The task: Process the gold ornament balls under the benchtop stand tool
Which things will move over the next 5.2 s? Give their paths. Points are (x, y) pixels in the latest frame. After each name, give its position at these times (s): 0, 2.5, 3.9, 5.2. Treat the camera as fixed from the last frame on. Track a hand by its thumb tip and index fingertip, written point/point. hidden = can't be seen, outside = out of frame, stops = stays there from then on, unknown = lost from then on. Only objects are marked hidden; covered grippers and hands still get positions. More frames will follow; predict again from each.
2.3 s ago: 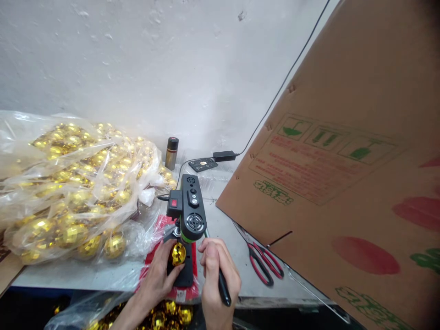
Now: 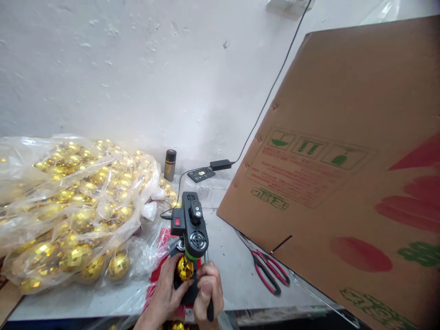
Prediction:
gold faceted ornament ball: hidden (161, 233) (185, 268) (186, 267)
black-handled drill press lever: (208, 298) (223, 274) (220, 298) (215, 298)
left hand: (187, 278)/(182, 257) (164, 231)/(165, 225) (189, 278)/(184, 256) (189, 279)/(184, 257)
right hand: (209, 282)/(196, 288) (219, 254)/(206, 275) (213, 274)/(200, 287) (211, 281)/(198, 290)

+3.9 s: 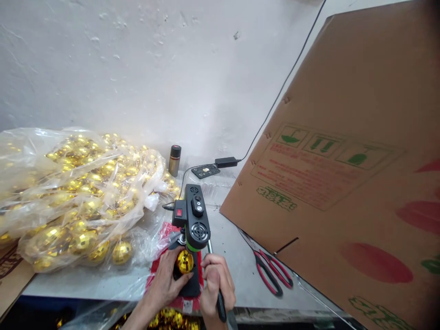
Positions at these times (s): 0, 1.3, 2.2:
gold faceted ornament ball: (185, 261) (186, 261) outside
black-handled drill press lever: (218, 293) (213, 292) (232, 260)
left hand: (188, 271)/(184, 250) (189, 272)/(184, 251) outside/(133, 319)
right hand: (211, 269)/(198, 280) (209, 275)/(196, 283) outside

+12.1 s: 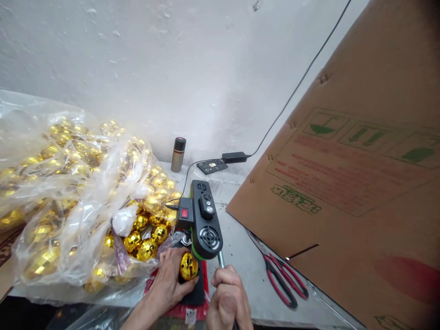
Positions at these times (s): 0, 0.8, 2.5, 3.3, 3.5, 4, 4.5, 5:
gold faceted ornament ball: (147, 250) (147, 250) hidden (183, 260) (183, 262) (187, 265) stops
black-handled drill press lever: (230, 310) (226, 312) (246, 305) (246, 309) (247, 311) (243, 312) (231, 316) (231, 315)
right hand: (230, 287)/(212, 304) (224, 291)/(206, 300) (233, 268)/(225, 296) (231, 270)/(221, 296) (230, 272)/(221, 296) (228, 276)/(216, 298) (222, 287)/(208, 301) (224, 288)/(208, 302)

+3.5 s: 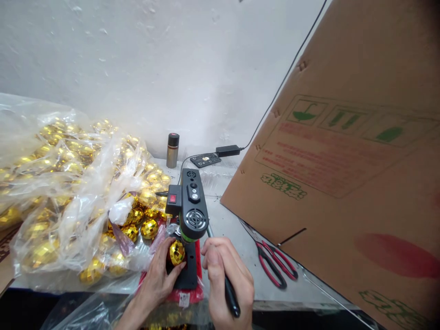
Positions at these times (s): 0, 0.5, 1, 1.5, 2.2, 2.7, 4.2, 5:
gold faceted ornament ball: (177, 252) (181, 254) (181, 254) (182, 254) (182, 253) (168, 310) hidden hidden
gold faceted ornament ball: (150, 229) (150, 229) (150, 229) (150, 229) (150, 229) (150, 229) (176, 255) (181, 255)
black-handled drill press lever: (226, 283) (223, 285) (215, 292) (215, 291) (210, 290) (216, 288) (223, 285) (215, 291)
left hand: (179, 259)/(174, 238) (185, 260)/(181, 242) (186, 261)/(182, 246) (187, 261)/(182, 243) (187, 259)/(182, 240) (159, 262)/(160, 242) (178, 262)/(178, 243) (184, 264)/(183, 246)
right hand: (211, 251)/(201, 271) (210, 255)/(198, 274) (207, 267)/(193, 280) (209, 268)/(194, 281) (207, 271)/(193, 283) (208, 259)/(196, 274) (210, 253)/(199, 271) (207, 266)/(193, 282)

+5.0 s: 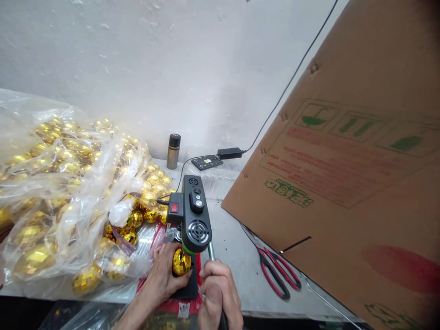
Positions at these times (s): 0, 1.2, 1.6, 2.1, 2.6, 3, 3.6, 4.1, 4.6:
gold faceted ornament ball: (181, 261) (183, 261) (173, 302) hidden hidden hidden hidden hidden hidden
gold faceted ornament ball: (129, 236) (129, 236) (129, 236) (135, 237) (165, 252) (177, 257) (176, 259) (180, 260) (181, 261)
black-handled drill press lever: (219, 307) (223, 308) (226, 305) (223, 306) (236, 294) (234, 298) (232, 301) (234, 305) (219, 307)
left hand: (184, 270)/(183, 251) (185, 267)/(184, 249) (158, 278)/(159, 249) (135, 244)/(138, 224) (168, 251)/(166, 238) (179, 264)/(175, 243) (176, 269)/(179, 246) (183, 266)/(183, 249) (181, 271)/(183, 252)
right hand: (211, 278)/(196, 295) (219, 272)/(204, 296) (217, 266)/(202, 292) (215, 271)/(202, 298) (220, 253)/(211, 284) (219, 256)/(210, 287) (218, 261)/(207, 286) (217, 262)/(205, 284) (214, 278)/(199, 297)

